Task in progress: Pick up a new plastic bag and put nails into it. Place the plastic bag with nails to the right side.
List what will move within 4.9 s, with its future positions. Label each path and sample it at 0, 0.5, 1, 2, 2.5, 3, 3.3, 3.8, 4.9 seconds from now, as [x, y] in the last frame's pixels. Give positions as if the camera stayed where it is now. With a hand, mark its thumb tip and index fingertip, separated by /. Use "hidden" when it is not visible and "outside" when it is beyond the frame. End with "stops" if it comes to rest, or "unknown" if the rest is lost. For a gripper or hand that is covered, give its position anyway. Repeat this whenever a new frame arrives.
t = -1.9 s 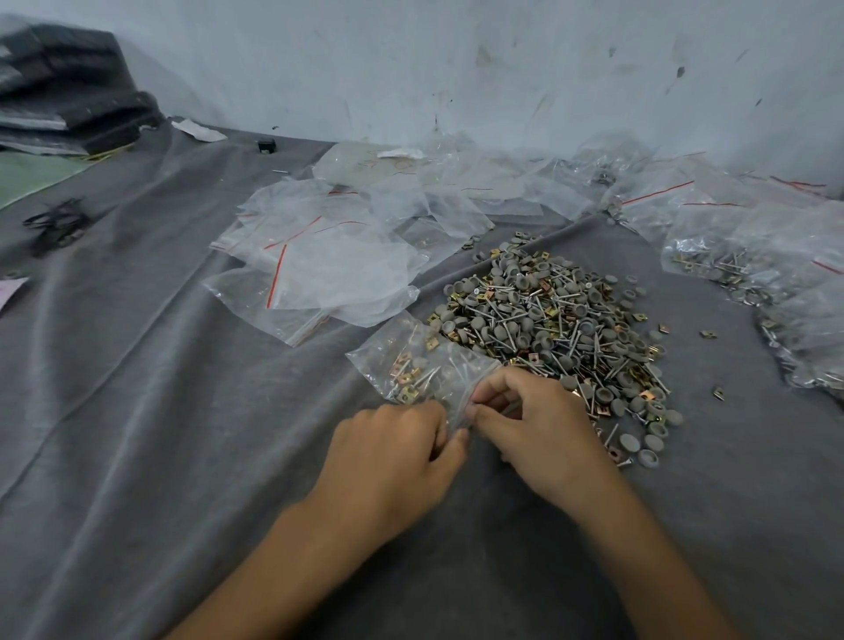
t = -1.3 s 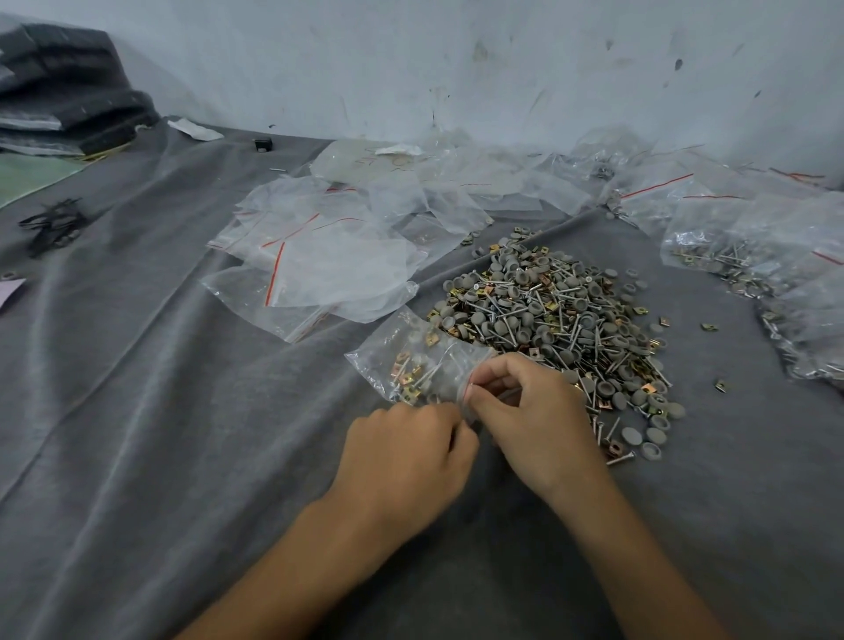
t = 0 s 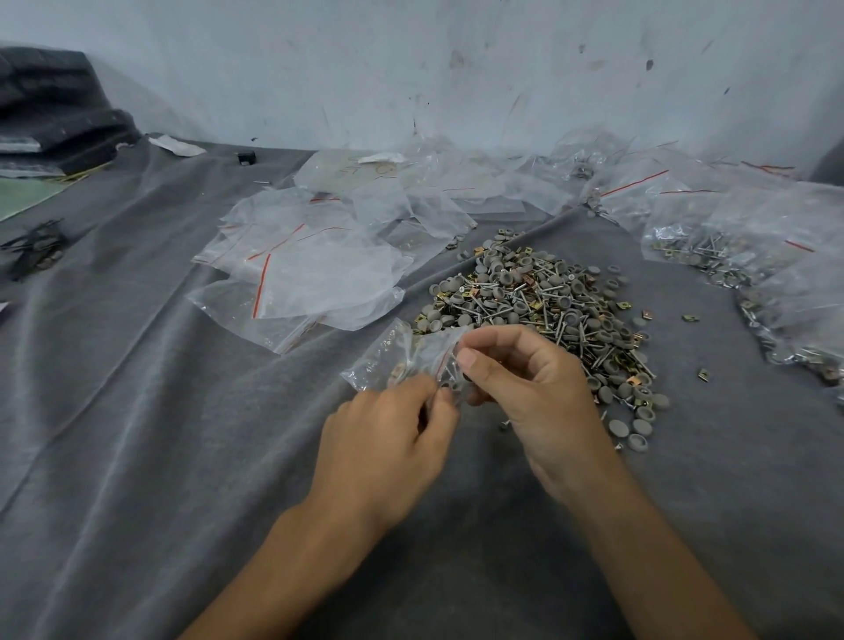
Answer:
clear zip bag with nails and gray caps: [409, 363] [411, 363] [462, 389] [494, 419] [491, 420] [489, 433] [505, 441] [499, 431] [526, 366]
left hand: [449, 386]/[424, 425] [451, 390]/[422, 427] [452, 417]/[428, 410] [432, 356]/[441, 358] [436, 359]/[443, 363] [451, 374]/[454, 371] [467, 384]/[468, 372] [444, 362]/[443, 355] unknown
right hand: [461, 357]/[461, 342] [485, 347]/[485, 327] [494, 359]/[479, 343] [479, 366]/[474, 355] [479, 370]/[471, 354] [467, 388]/[468, 375] [470, 392]/[472, 385] [504, 376]/[496, 374] [470, 364]/[462, 372]

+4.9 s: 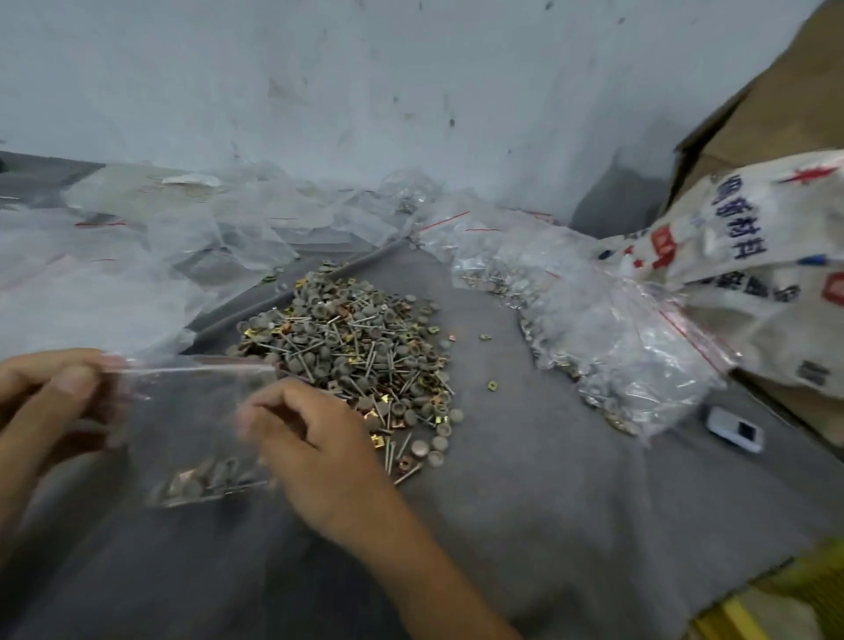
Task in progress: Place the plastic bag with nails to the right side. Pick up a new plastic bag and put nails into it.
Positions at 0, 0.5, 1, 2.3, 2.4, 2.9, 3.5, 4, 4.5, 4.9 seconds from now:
clear zip bag with nails and gray caps: [198, 433] [408, 377] [528, 345] stops
clear zip bag with red strip: [86, 310] [86, 310] [86, 310] [157, 388] [159, 397] [200, 403] [196, 394] [192, 402] [155, 394] [170, 394]

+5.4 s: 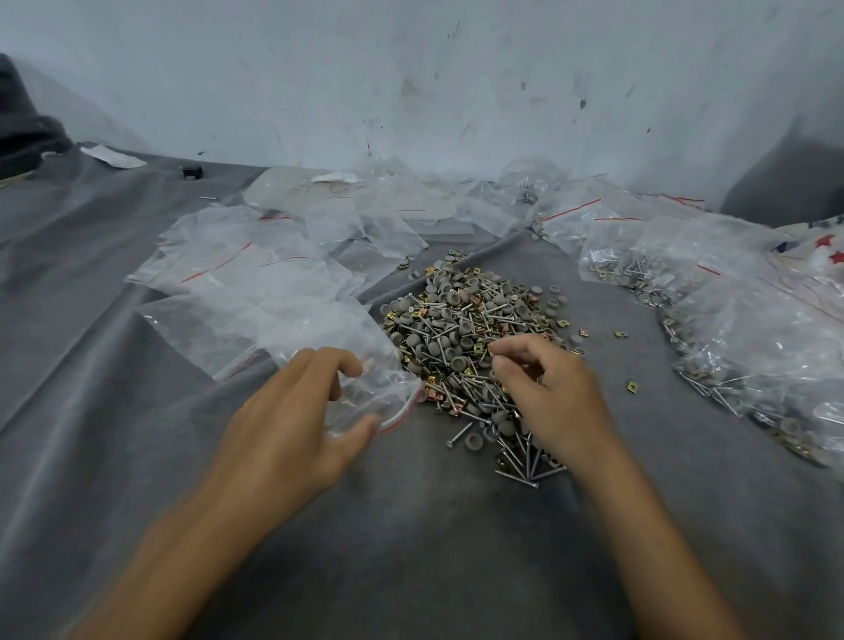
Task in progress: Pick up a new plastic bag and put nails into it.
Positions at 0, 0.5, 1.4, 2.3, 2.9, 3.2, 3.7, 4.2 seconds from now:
small bunch of steel nails: hidden hidden hidden [478, 377] [409, 405] [401, 403] [418, 393] [409, 397]
left hand: [378, 427]/[365, 376] [367, 404]/[364, 376] [359, 401]/[362, 374] [365, 384]/[363, 373] [383, 387]/[378, 392] [382, 385]/[377, 392] [373, 377]/[371, 376] [385, 388]/[381, 386]
right hand: [497, 359]/[488, 347] [464, 372]/[462, 359] [458, 376]/[454, 363] [483, 362]/[471, 354] [414, 395]/[406, 384] [409, 392]/[406, 376] [436, 387]/[442, 371] [427, 381]/[439, 377]

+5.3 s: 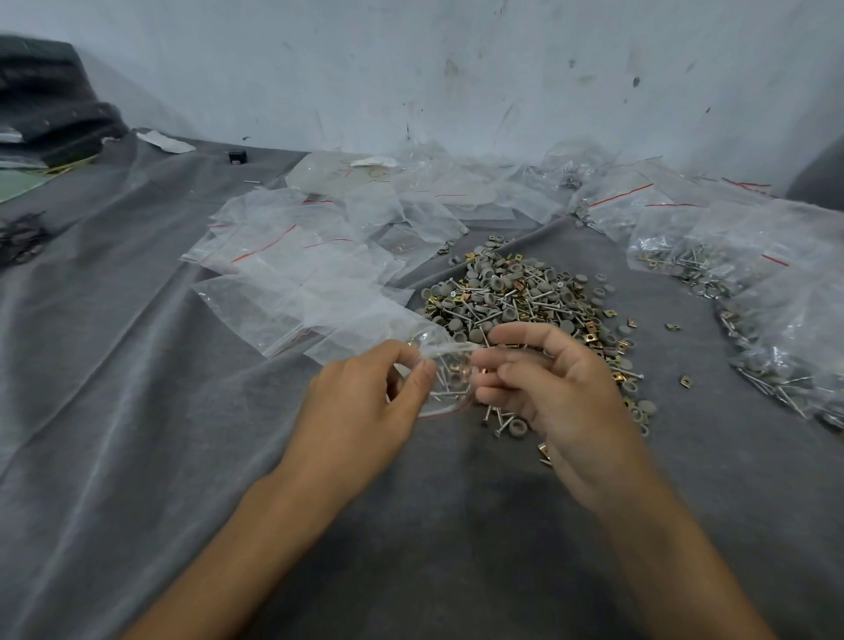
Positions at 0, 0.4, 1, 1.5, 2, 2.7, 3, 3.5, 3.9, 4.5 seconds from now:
clear zip bag with red strip: [396, 346] [393, 346] [394, 348] [397, 347] [368, 300] [292, 276] [281, 250] [367, 339] [381, 348] [379, 344]
small bunch of steel nails: [446, 379] [445, 381] [446, 383] [445, 396] hidden hidden hidden hidden [313, 353] [315, 351]
left hand: [431, 361]/[425, 369] [429, 357]/[419, 367] [431, 359]/[424, 369] [443, 366]/[431, 379] [343, 263]/[350, 287] [228, 191]/[250, 218] [217, 183]/[247, 207] [399, 352]/[378, 372] [426, 377]/[402, 392] [422, 368]/[400, 389]
right hand: [497, 368]/[492, 338] [518, 378]/[511, 379] [528, 439]/[547, 454] [456, 384]/[466, 403] [511, 356]/[513, 364] [517, 368]/[523, 386] [523, 370]/[525, 387] [478, 406]/[467, 403] [458, 388]/[456, 384] [474, 370]/[461, 357]

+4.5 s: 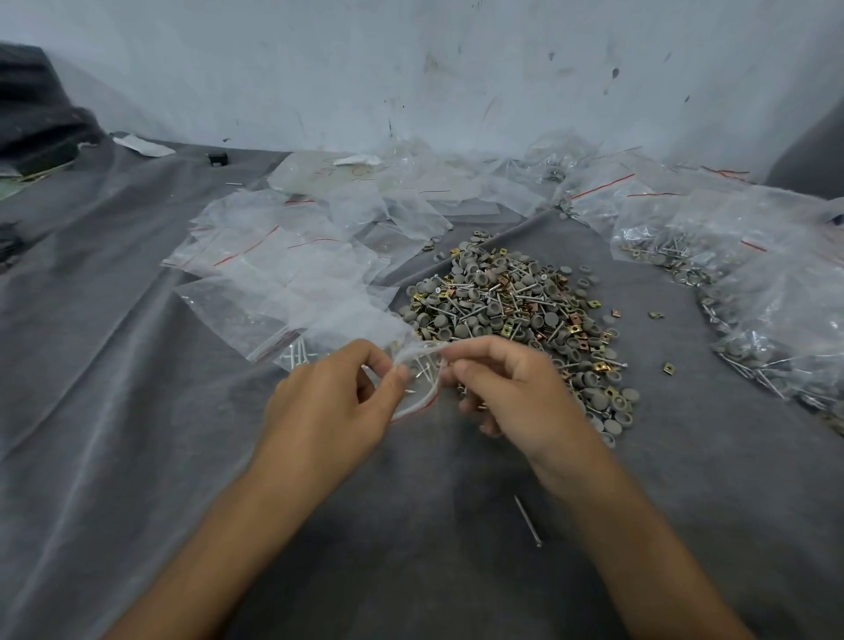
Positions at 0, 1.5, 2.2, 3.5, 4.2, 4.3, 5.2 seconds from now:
left hand: [405, 365]/[384, 387] [401, 360]/[384, 382] [411, 367]/[394, 383] [397, 354]/[383, 374] [391, 355]/[379, 375] [392, 355]/[380, 374] [397, 357]/[383, 369]
right hand: [458, 366]/[444, 352] [484, 356]/[489, 365] [419, 387]/[418, 403] [464, 416]/[482, 423] [477, 363]/[474, 353] [479, 366]/[473, 358] [412, 383]/[405, 376]

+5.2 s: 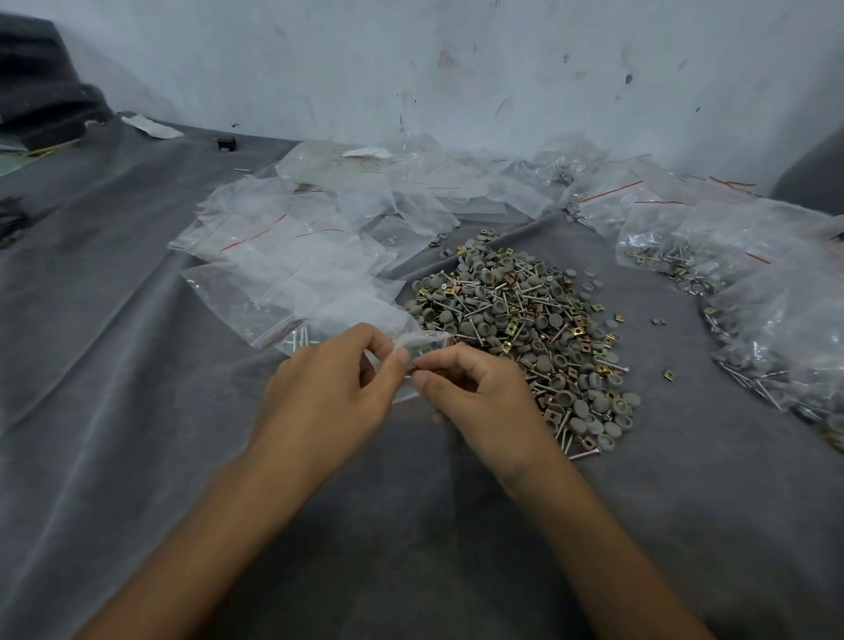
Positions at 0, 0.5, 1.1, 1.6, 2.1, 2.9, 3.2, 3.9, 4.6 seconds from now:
right hand: [417, 376]/[410, 369] [452, 371]/[441, 348] [452, 347]/[447, 333] [475, 377]/[481, 377] [468, 386]/[469, 375] [455, 356]/[445, 347] [421, 374]/[410, 347] [511, 346]/[508, 350] [483, 395]/[481, 390]

